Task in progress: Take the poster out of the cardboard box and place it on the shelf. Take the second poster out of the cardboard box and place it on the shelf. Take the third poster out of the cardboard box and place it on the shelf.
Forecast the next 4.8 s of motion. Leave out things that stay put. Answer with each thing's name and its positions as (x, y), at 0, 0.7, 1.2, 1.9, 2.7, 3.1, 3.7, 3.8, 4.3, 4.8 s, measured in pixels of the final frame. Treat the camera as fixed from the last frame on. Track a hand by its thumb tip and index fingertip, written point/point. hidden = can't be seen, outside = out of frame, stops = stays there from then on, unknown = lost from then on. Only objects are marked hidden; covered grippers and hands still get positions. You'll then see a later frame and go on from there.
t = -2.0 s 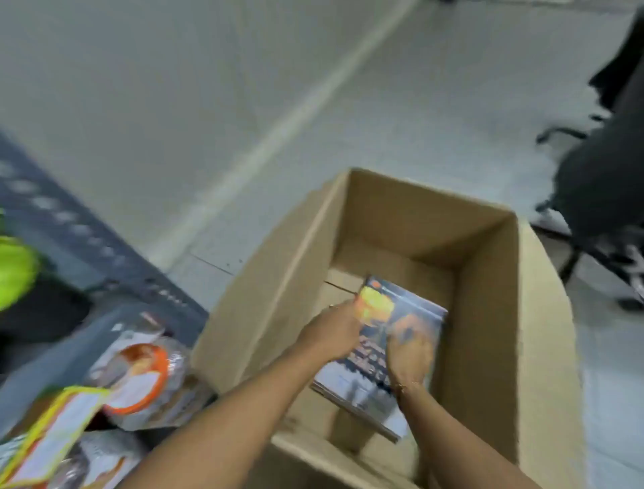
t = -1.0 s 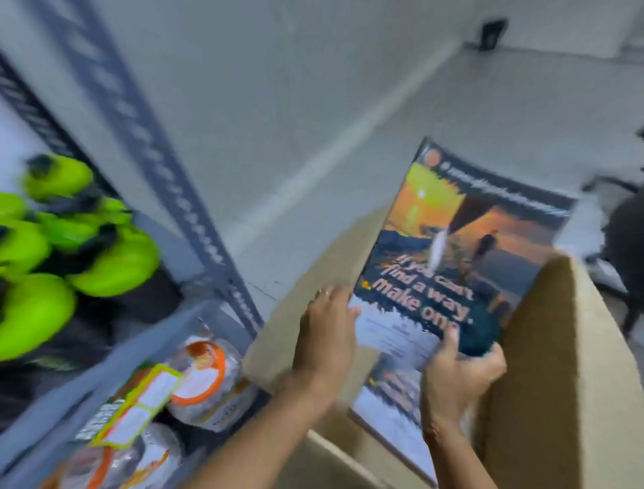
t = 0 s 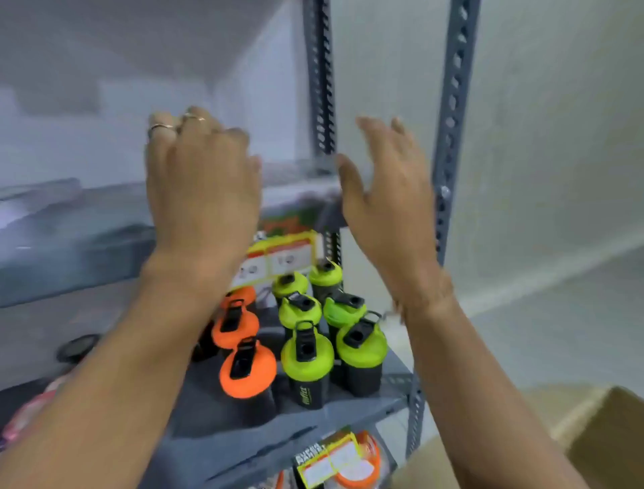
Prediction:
dark sunset poster booklet: hidden outside outside (451, 119) (286, 173) hidden hidden hidden hidden hidden
colorful 'Present is a gift' poster booklet: hidden hidden hidden hidden hidden outside outside outside (632, 348) (219, 94)
left hand: (243, 147)/(230, 141) outside outside (307, 221)/(285, 166) (255, 180)/(259, 177) outside outside outside (470, 409)/(451, 370) (134, 173)/(149, 171)
right hand: (353, 154)/(364, 129) outside outside (492, 216)/(526, 191) (381, 150)/(391, 139) outside outside outside (636, 451)/outside (309, 107)/(321, 109)

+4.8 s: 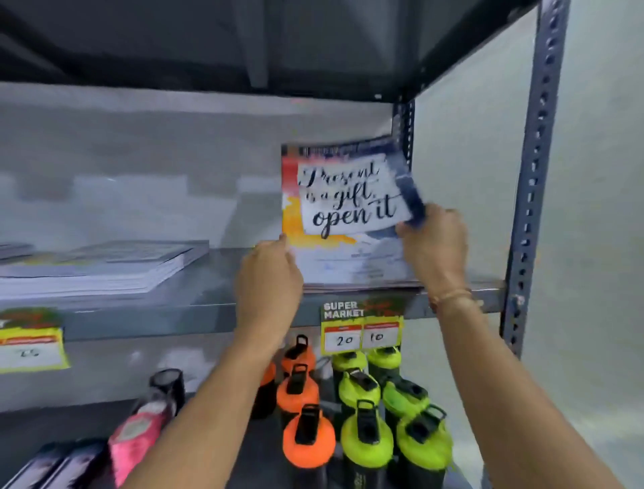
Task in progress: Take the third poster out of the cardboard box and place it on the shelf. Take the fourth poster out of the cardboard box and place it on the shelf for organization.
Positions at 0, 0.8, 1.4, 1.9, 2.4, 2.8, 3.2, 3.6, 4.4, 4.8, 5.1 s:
colorful 'Present is a gift' poster booklet: hidden outside outside outside (453, 204) (342, 251) (344, 252) (344, 252) (347, 255) stops
left hand: (282, 254)/(288, 252) outside outside outside (343, 269)/(329, 231) (295, 247)/(291, 270) (310, 265)/(304, 257) (307, 263)/(298, 252) (301, 273)/(293, 250) (307, 274)/(298, 252) (307, 276)/(297, 252)
right hand: (407, 221)/(415, 221) outside outside outside (491, 282)/(510, 265) (399, 246)/(394, 254) (385, 264)/(393, 263) (392, 268)/(401, 261) (405, 277)/(413, 258) stops

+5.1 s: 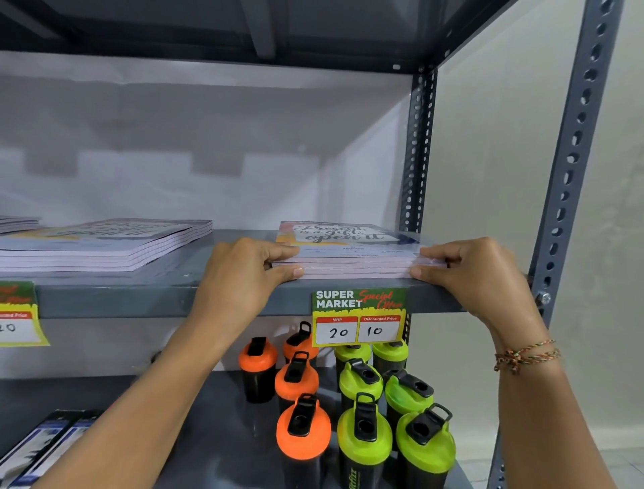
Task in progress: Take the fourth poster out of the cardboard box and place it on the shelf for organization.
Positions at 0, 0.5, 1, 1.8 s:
right hand: (412, 264)/(422, 244) (423, 260)/(429, 244) (423, 261)/(433, 247) (425, 259)/(434, 247)

